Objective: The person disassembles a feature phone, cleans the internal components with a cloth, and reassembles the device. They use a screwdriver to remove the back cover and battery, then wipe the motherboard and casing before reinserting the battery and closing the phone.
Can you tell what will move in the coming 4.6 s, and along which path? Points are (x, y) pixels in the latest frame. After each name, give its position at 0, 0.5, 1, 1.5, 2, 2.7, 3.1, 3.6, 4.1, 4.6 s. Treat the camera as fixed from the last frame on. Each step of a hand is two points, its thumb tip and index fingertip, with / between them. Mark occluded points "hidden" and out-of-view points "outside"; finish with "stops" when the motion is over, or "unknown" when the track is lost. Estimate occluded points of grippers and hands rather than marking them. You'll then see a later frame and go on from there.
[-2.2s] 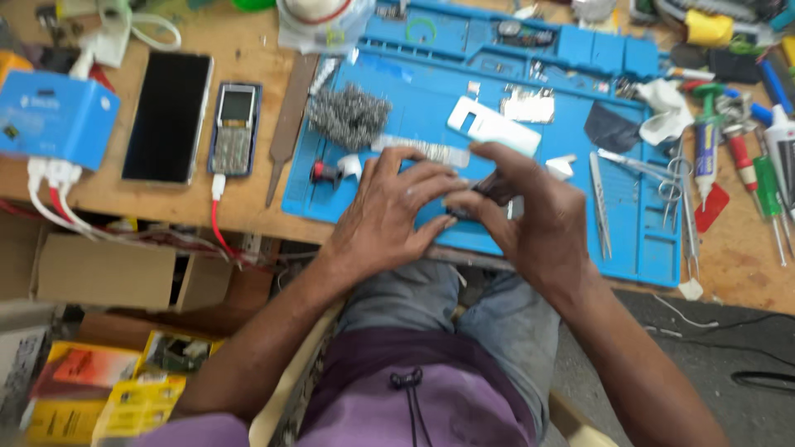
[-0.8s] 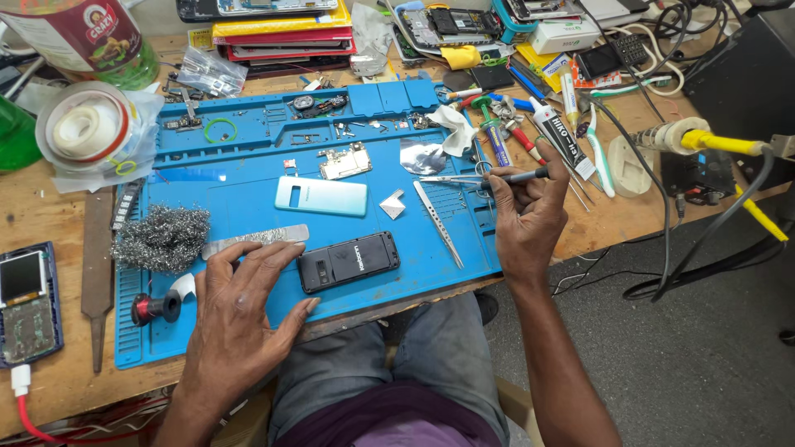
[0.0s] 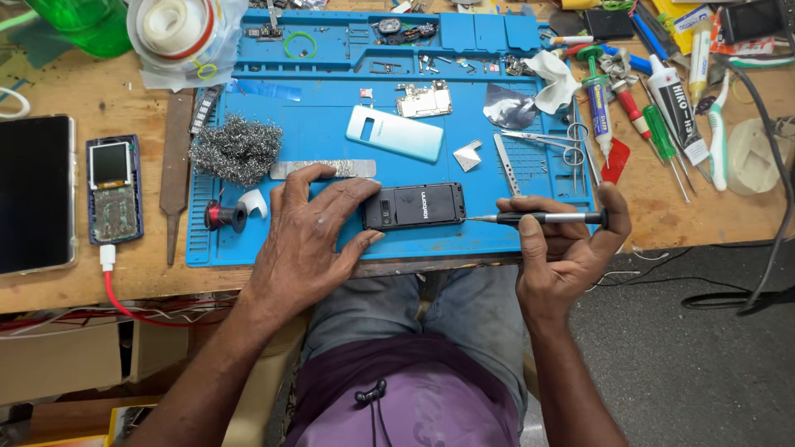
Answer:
black and silver precision screwdriver: (540, 219) (537, 220) (536, 223) (486, 201) (484, 202) (477, 207) (486, 195) (476, 209) (497, 195) (613, 151)
left hand: (375, 239)/(371, 188) (376, 240)/(371, 189) (375, 242)/(371, 189) (377, 243)/(371, 191) (373, 241)/(370, 188) (374, 239)/(374, 188) (377, 239)/(373, 190) (369, 246)/(368, 193) (342, 284)/(344, 279) (316, 288)/(319, 282)
right hand: (527, 215)/(599, 191) (526, 215)/(594, 196) (522, 220)/(586, 203) (461, 217)/(485, 161) (461, 219)/(484, 169) (462, 225)/(466, 167) (462, 219)/(492, 157) (451, 220)/(473, 159) (480, 216)/(505, 146) (586, 152)/(677, 111)

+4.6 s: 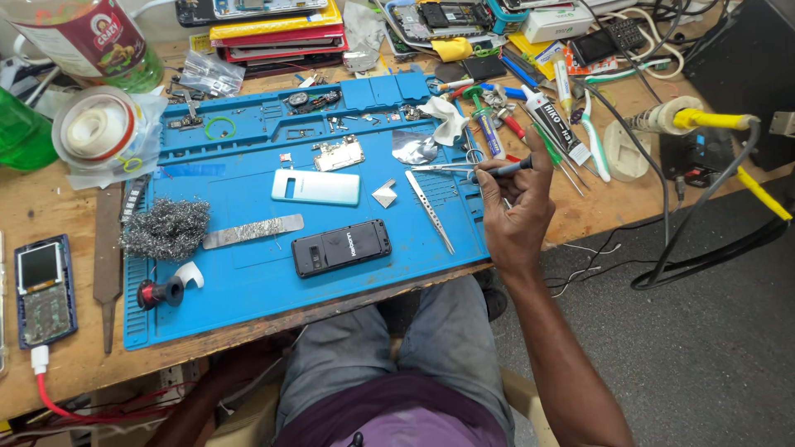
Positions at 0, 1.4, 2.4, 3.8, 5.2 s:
black and silver precision screwdriver: (499, 170) (431, 204) (431, 210) (401, 189) (392, 195)
left hand: (288, 351)/(291, 344) (381, 281)/(370, 214) (375, 278)/(379, 225) (354, 278)/(350, 215) (318, 277)/(309, 223)
right hand: (481, 175)/(534, 131) (418, 209)/(463, 163) (417, 215)/(460, 173) (378, 207)/(385, 154) (378, 212)/(379, 156)

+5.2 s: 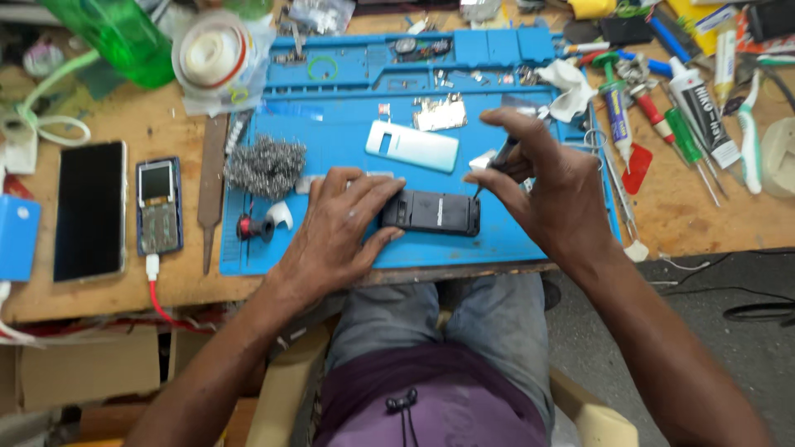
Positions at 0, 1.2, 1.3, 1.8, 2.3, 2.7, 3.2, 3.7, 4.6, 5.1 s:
black and silver precision screwdriver: (499, 161) (636, 169) (636, 171) (647, 175) (524, 187) (501, 188) (467, 168) (453, 158) (458, 157) (463, 155)
left hand: (399, 235)/(400, 178) (392, 241)/(395, 185) (392, 242)/(397, 184) (394, 236)/(402, 179) (396, 240)/(403, 182) (394, 241)/(404, 183) (397, 240)/(402, 180) (400, 239)/(401, 180) (397, 238)/(410, 194) (396, 237)/(408, 192)
right hand: (477, 178)/(497, 115) (614, 170)/(698, 129) (611, 172)/(694, 132) (623, 169)/(721, 141) (494, 194)/(568, 149) (474, 196)/(525, 147) (451, 185)/(468, 122) (434, 178)/(443, 119) (439, 177)/(456, 114) (442, 176)/(457, 113)

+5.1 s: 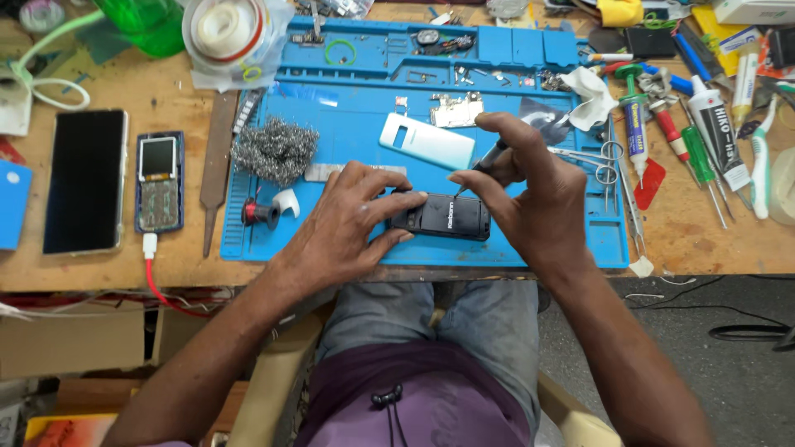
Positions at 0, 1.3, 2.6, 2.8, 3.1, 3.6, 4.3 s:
black feature phone: (441, 216) (461, 211) (453, 198) (439, 197) (423, 186) (430, 184) (432, 167)
black Karbonn battery: (451, 216) (468, 223) (524, 244) (510, 240) stops
black and silver precision screwdriver: (483, 165) (517, 204) (584, 221) (558, 217) (649, 184) (587, 188) (591, 186)
left hand: (406, 244)/(422, 198) (432, 201)/(483, 153) (415, 181)/(467, 143) (410, 178)/(462, 133) (401, 164)/(435, 130) (400, 164)/(434, 124) (407, 160)/(428, 118)
right hand: (458, 185)/(481, 123) (495, 222)/(506, 175) (534, 239)/(542, 210) (517, 236)/(519, 210) (609, 183)/(620, 173) (583, 195)/(578, 180) (579, 195)/(577, 181)

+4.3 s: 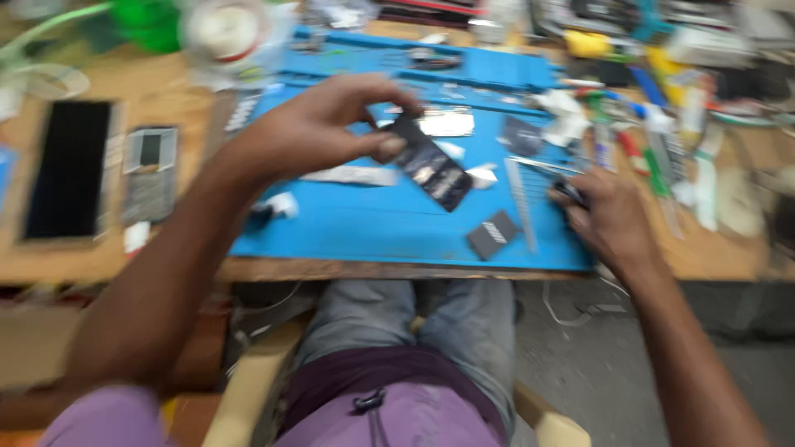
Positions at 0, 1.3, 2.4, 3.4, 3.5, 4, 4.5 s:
black feature phone: (426, 164) (429, 217) stops
black and silver precision screwdriver: (569, 192) (614, 215) (510, 202) (472, 228) (480, 226) (465, 231) (481, 228)
left hand: (403, 156)/(423, 118) (402, 243)/(396, 191) stops
right hand: (558, 200)/(556, 188) (591, 204)/(603, 197) (488, 194)/(543, 160) (469, 239)/(487, 207) (461, 237)/(488, 204) (466, 243)/(476, 213) (471, 233)/(487, 201)

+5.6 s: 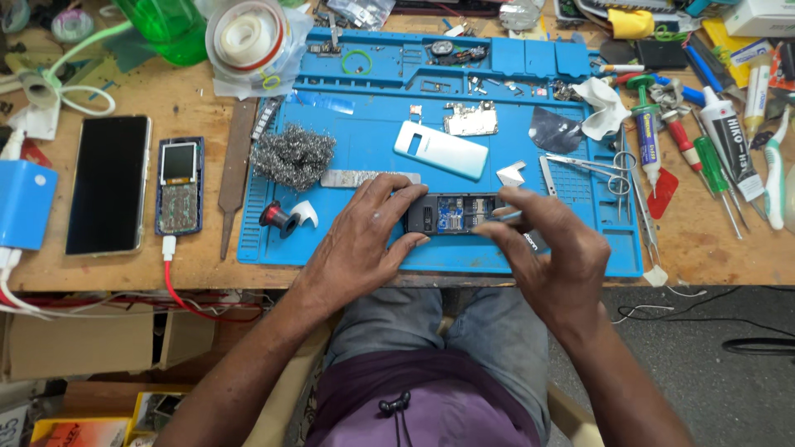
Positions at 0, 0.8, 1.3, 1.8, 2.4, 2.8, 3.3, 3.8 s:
black feature phone: (455, 214) (454, 219) (443, 217) (455, 174) (469, 173) stops
black Karbonn battery: (532, 241) (532, 241) (526, 243) (551, 233) (561, 207) (490, 188) (470, 193) (472, 199)
black and silver precision screwdriver: (504, 214) (629, 209) (621, 279) stops
left hand: (423, 241)/(422, 185) (421, 241)/(420, 186) (407, 241)/(419, 184) (451, 148)/(470, 112) (465, 141)/(485, 120) (465, 138)/(481, 116) (462, 135)/(478, 113) (465, 165)/(476, 113)
right hand: (487, 229)/(507, 187) (585, 198)/(630, 143) (516, 262)/(545, 220) (556, 221)/(562, 187) (576, 192)/(578, 165) (502, 174)/(502, 149) (482, 178)/(479, 155) (474, 179)/(509, 138)

